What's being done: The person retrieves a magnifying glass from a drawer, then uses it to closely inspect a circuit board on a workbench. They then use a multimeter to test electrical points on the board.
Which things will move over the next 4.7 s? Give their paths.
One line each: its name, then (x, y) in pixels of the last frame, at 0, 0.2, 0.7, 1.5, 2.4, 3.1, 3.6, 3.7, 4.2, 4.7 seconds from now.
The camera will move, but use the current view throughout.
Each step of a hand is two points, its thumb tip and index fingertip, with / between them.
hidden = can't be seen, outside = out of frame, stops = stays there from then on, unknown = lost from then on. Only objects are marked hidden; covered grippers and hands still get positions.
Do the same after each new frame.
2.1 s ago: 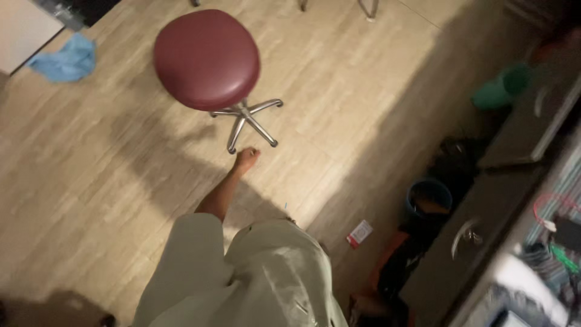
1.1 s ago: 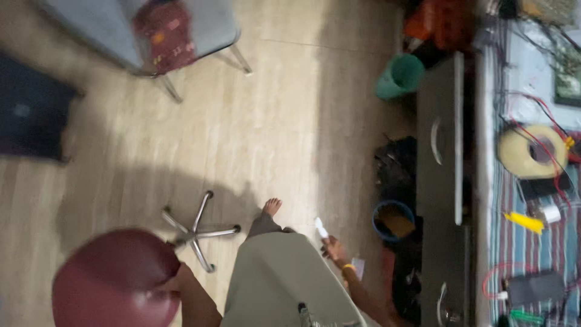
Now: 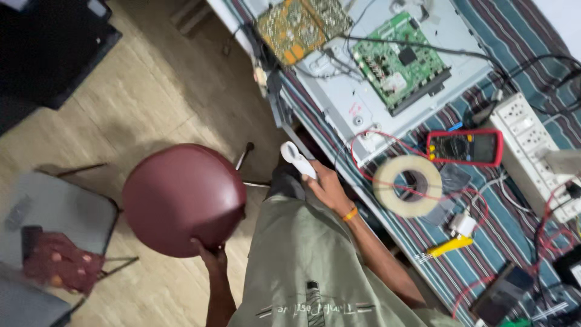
maroon rolling stool: (184, 200) (194, 181) (191, 165) (159, 164) (166, 154) hidden hidden hidden hidden hidden
white magnifying glass: (299, 161) (308, 145) (324, 130) (314, 118) (337, 116) (318, 159) (306, 187) (307, 188) (320, 163) (347, 147)
left hand: (185, 236)/(196, 223) (197, 215)/(210, 216) (198, 160)/(192, 164) (183, 147)/(183, 149) (232, 54)/(252, 58) (255, 153)/(254, 152) (243, 148)/(241, 149) (252, 150)/(250, 151) (280, 139)/(278, 135) (246, 148)/(251, 143)
right hand: (306, 178)/(306, 167) (309, 161)/(310, 151) (311, 132)/(328, 126) (309, 125)/(325, 118) (329, 122)/(343, 118) (314, 164)/(328, 155) (309, 184)/(319, 179) (314, 185)/(322, 180) (318, 167)/(333, 161) (339, 154)/(355, 147)

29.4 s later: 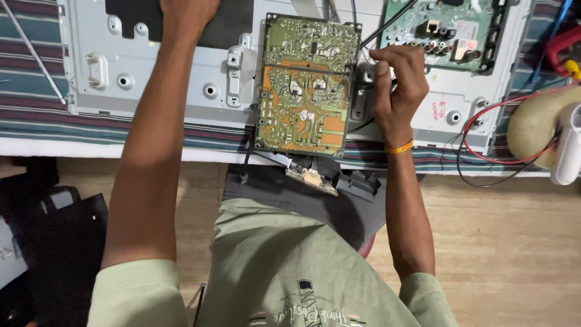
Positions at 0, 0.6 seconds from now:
right hand: (380, 61)/(374, 56) (361, 65)/(362, 56)

